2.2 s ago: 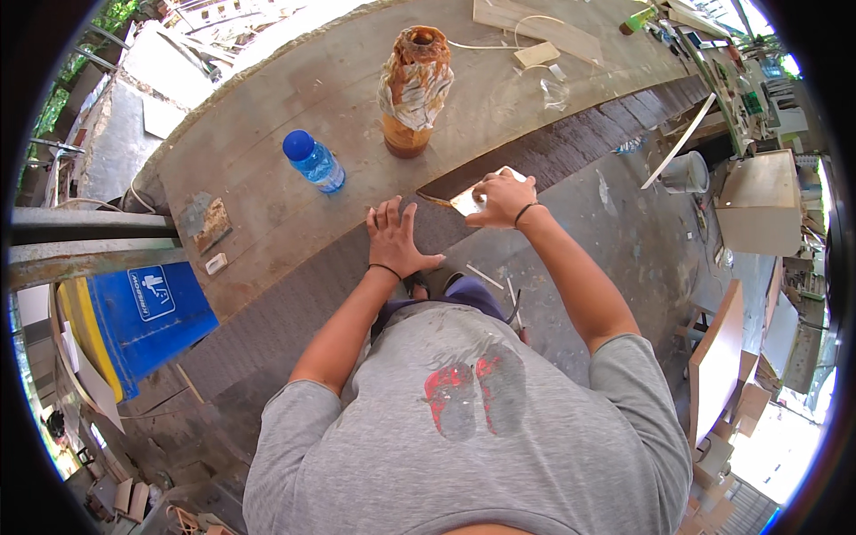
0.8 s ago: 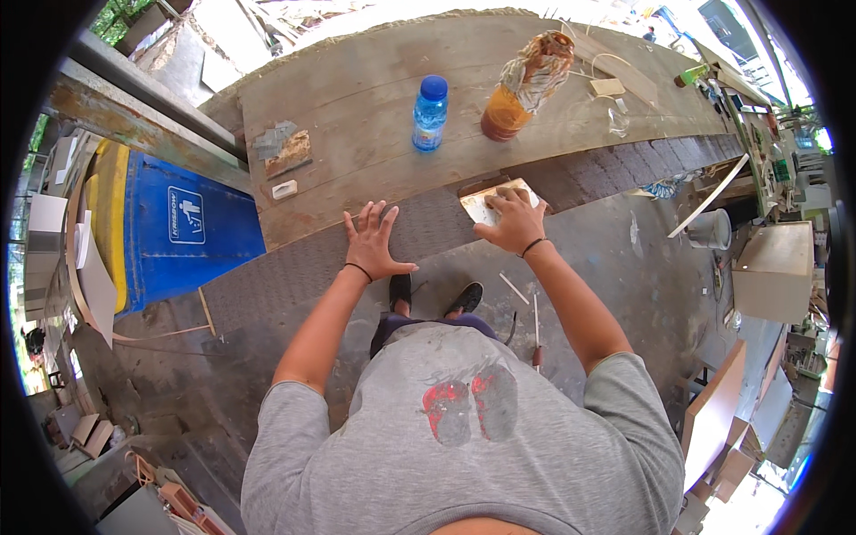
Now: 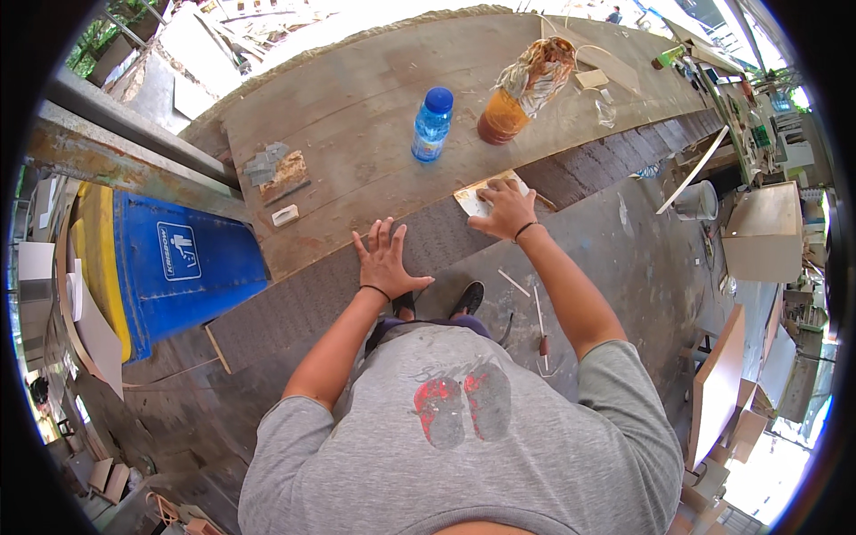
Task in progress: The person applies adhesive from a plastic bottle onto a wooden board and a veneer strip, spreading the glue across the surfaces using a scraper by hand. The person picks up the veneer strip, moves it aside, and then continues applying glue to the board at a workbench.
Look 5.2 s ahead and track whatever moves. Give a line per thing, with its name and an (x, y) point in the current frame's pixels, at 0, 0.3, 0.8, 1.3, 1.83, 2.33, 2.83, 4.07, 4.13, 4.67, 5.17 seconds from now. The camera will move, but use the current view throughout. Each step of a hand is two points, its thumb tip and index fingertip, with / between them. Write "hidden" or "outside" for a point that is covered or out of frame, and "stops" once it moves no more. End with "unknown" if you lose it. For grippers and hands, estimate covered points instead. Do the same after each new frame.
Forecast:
white glue scraper: (486, 197) (489, 194) (526, 212) (487, 229) (460, 225) (455, 220) (456, 217) (415, 241) (412, 238) (405, 232) (406, 231)
right hand: (475, 223)/(482, 195) (478, 222)/(485, 197) (515, 242)/(521, 221) (482, 257)/(487, 229) (443, 256)/(453, 225) (441, 250)/(450, 221) (443, 249)/(451, 218) (399, 275)/(408, 243) (395, 273)/(404, 241) (388, 266)/(397, 233) (389, 261)/(401, 231)

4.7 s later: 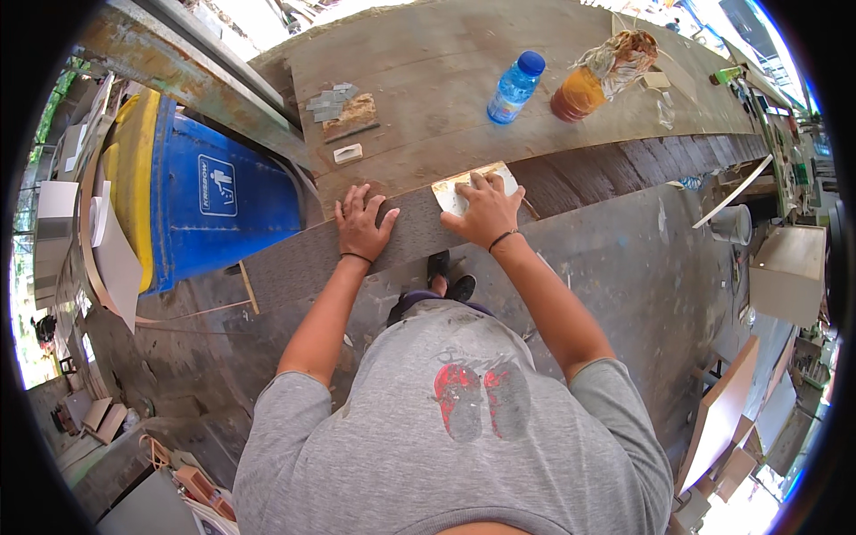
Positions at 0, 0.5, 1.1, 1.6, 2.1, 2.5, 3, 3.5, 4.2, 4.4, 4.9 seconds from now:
white glue scraper: (468, 189) (469, 188) (488, 198) (522, 270) (470, 247) (431, 210) (426, 204) (427, 202) (460, 222) (479, 252) (380, 230)
long dark brown veneer strip: (535, 185) (535, 185) (535, 185) (541, 205) (512, 210) (477, 211) (455, 204) (456, 201) (449, 207) (447, 209) (419, 215)
left hand: (395, 213)/(382, 199) (395, 212)/(382, 198) (394, 213)/(380, 198) (331, 209)/(323, 198) (281, 204)/(275, 200) (318, 232)/(308, 214) (321, 235)/(314, 226) (324, 235)/(316, 227) unknown
right hand: (447, 219)/(460, 189) (448, 215)/(463, 188) (469, 225)/(482, 203) (521, 288)/(528, 268) (483, 269)/(476, 246) (407, 240)/(423, 210) (406, 235)/(421, 205) (407, 233)/(422, 203) (442, 251)/(456, 224) (466, 278)/(481, 253) (360, 262)/(375, 231)

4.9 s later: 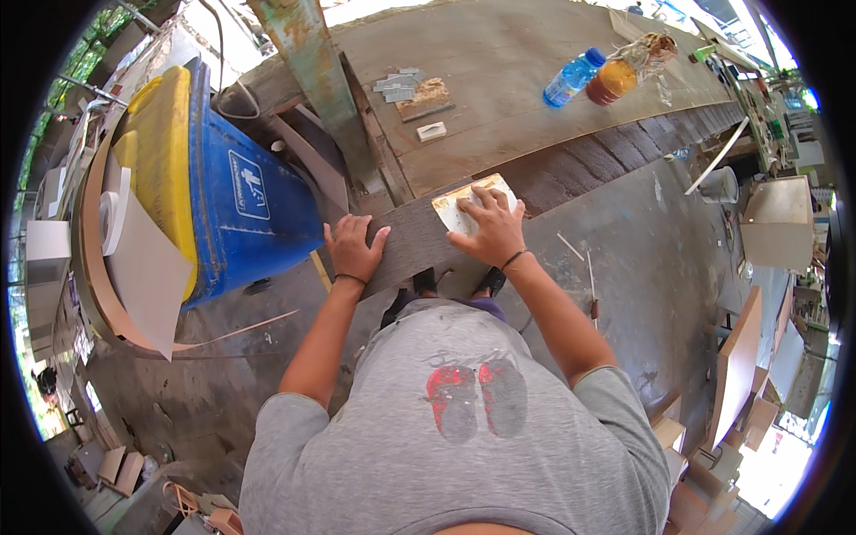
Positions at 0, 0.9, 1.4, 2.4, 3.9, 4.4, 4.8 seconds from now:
white glue scraper: (469, 205) (462, 201) (459, 198) (525, 263) (401, 235) (400, 229) (403, 226)
long dark brown veneer strip: (546, 174) (538, 178) (537, 177) (525, 186) (493, 196) stops
left hand: (385, 231)/(367, 218) (389, 231)/(371, 220) (389, 230)/(372, 220) (343, 239)/(293, 240) (351, 271)/(349, 287) (351, 271)/(344, 290) (351, 270)/(342, 291)
right hand: (453, 238)/(461, 207) (444, 231)/(454, 203) (445, 227)/(454, 200) (534, 268)/(519, 254) (388, 271)/(396, 236) (386, 265)/(396, 229) (392, 260)/(401, 225)

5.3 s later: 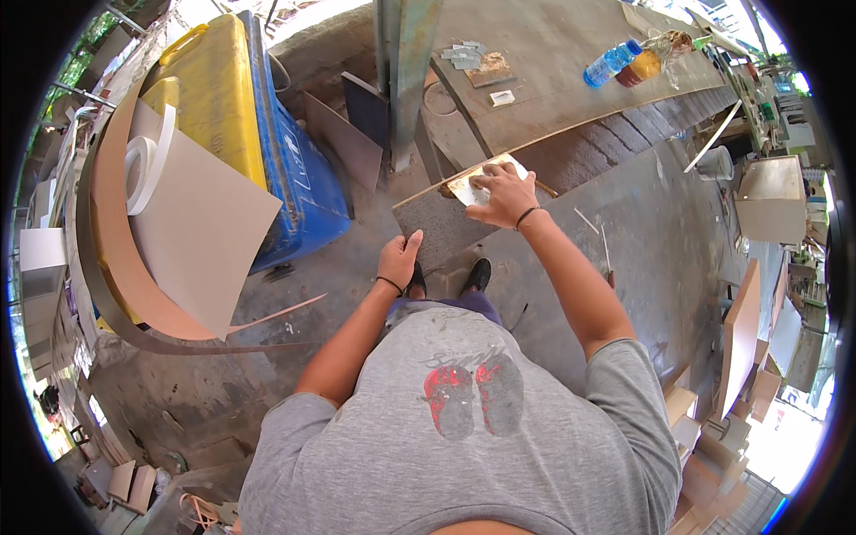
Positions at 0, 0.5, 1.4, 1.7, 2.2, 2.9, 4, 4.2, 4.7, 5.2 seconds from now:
white glue scraper: (481, 181) (529, 207) (439, 206) (442, 215) (437, 209) (432, 207) (436, 226) (439, 243) (469, 264) (475, 226)
long dark brown veneer strip: (559, 156) (557, 157) (543, 167) (544, 167) (546, 166) (546, 165) (545, 167) (546, 167) (541, 169) (545, 163)
left hand: (420, 233)/(407, 256) (419, 231)/(408, 253) (422, 247)/(419, 264) (422, 245)/(417, 260) (425, 245)/(424, 257) (425, 243)/(426, 248) (431, 268)/(433, 263) (404, 280)/(410, 270) (393, 244)/(392, 210) (397, 239)/(394, 206)
right hand: (473, 215)/(476, 185) (523, 235)/(526, 214) (421, 243)/(429, 209) (427, 252)/(435, 218) (422, 241)/(430, 211) (416, 243)/(424, 210) (418, 263)/(426, 234) (422, 284)/(432, 255) (453, 300)/(460, 268) (460, 264)/(467, 228)

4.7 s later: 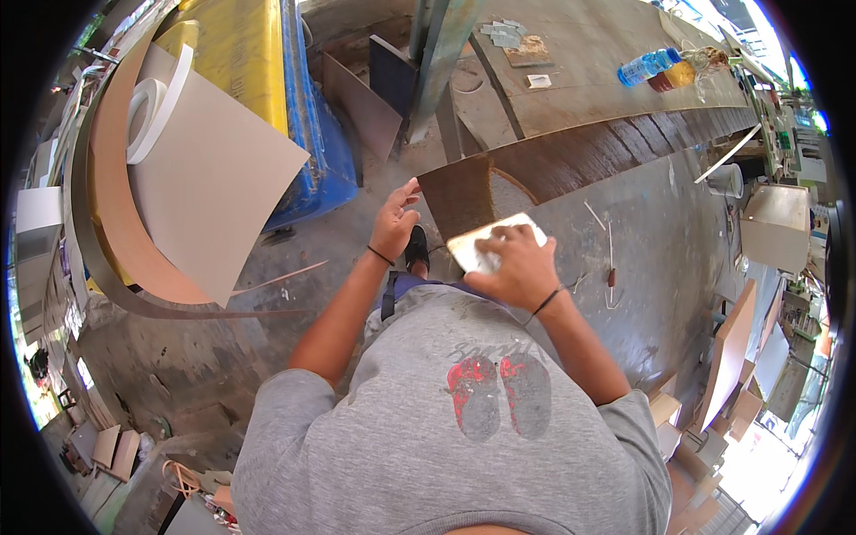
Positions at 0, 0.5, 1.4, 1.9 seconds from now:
white glue scraper: (492, 243) (501, 205) (521, 216) (493, 222)
right hand: (473, 280)/(482, 247) (483, 242)/(492, 206) (505, 244)/(515, 220) (469, 257)/(485, 227)

